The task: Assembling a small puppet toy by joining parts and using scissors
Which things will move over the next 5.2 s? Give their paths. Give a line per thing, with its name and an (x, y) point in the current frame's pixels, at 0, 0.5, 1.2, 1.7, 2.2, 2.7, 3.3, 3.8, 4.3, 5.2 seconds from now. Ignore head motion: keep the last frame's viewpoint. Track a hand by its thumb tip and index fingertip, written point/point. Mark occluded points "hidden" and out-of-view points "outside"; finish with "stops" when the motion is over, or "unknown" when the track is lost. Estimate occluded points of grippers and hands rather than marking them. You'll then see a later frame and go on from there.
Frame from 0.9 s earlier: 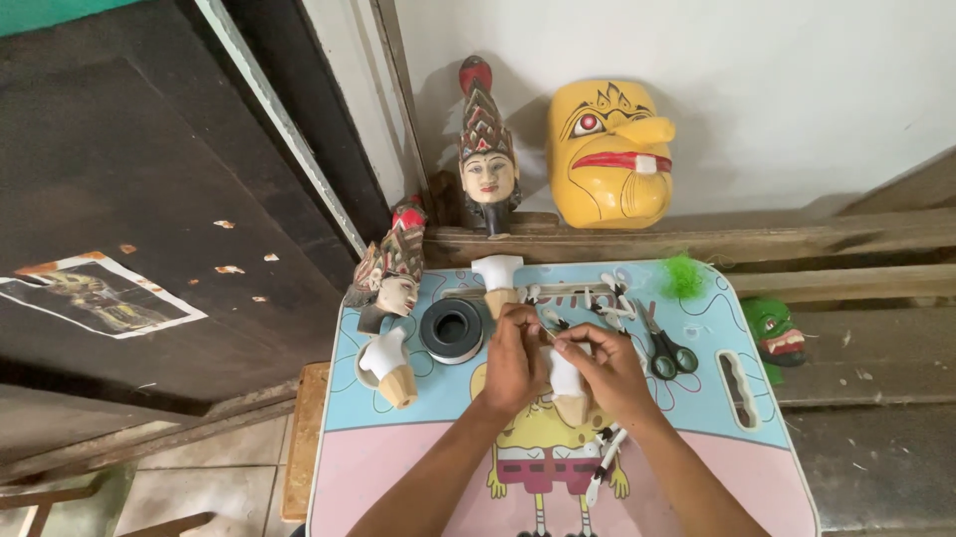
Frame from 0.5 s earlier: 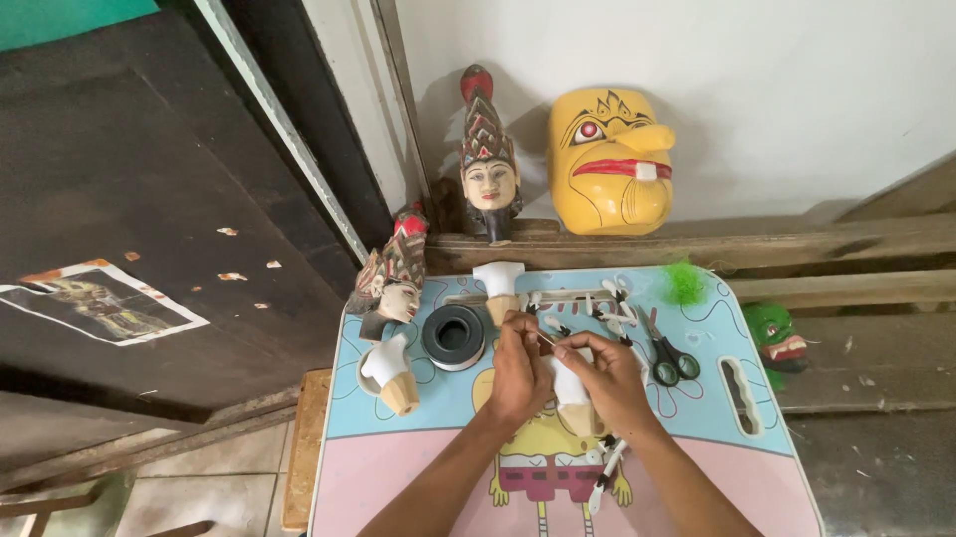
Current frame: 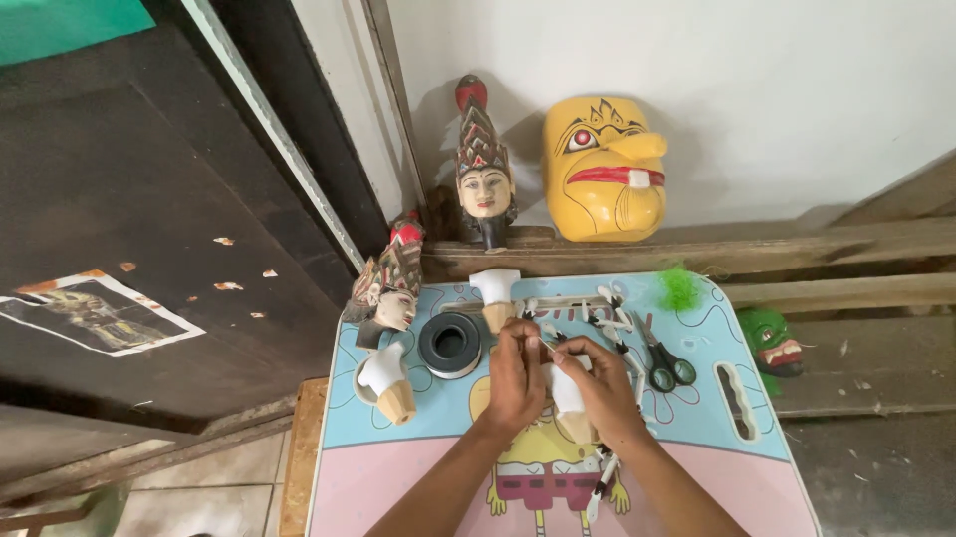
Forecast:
white and tan wooden puppet torso: (569, 401) (570, 396) (592, 372) (597, 370) (598, 364) (592, 373) (593, 380) (581, 387) (583, 383) (583, 394)
thin puppet arm with string: (539, 341) (543, 339) hidden hidden (538, 382) (538, 384) (538, 386) (543, 350) (537, 344) (545, 343)
left hand: (530, 340)/(535, 340) (527, 337)/(531, 334) (566, 352)/(571, 352) (564, 345)/(570, 348) (570, 347)/(571, 337) (561, 347)/(573, 343) (550, 340)/(554, 343) (532, 333)/(537, 333) (528, 326)/(532, 329) (534, 327)/(541, 329)
right hand: (557, 354)/(551, 360) (561, 353)/(556, 358) (575, 352)/(575, 345) (566, 355)/(566, 343) (580, 340)/(574, 336) (571, 348)/(569, 340) (571, 359)/(568, 349) (557, 355)/(551, 345) (568, 349)/(564, 340) (565, 352)/(562, 342)

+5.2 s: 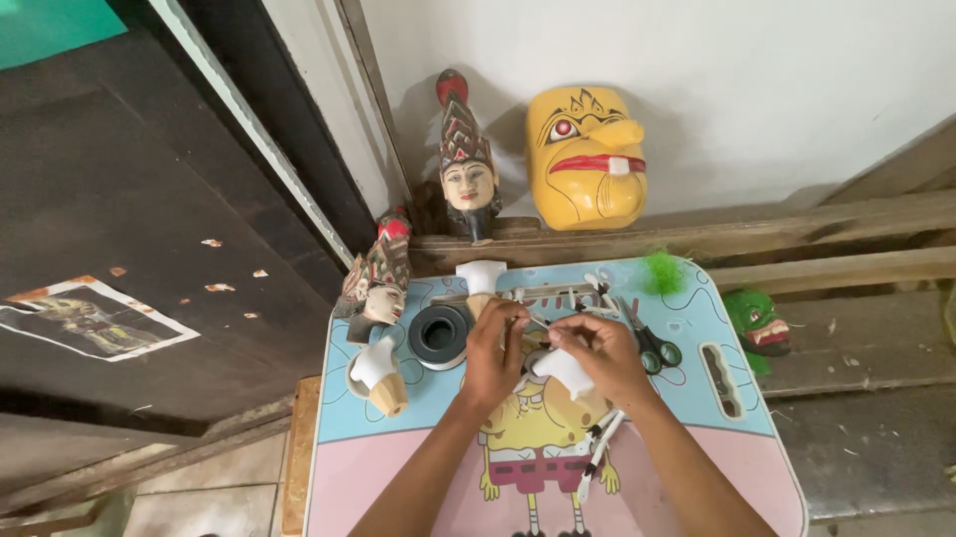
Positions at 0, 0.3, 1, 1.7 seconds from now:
left hand: (521, 316)/(527, 318) (523, 316)/(526, 317) (548, 328)/(548, 331) (551, 332)/(556, 330)

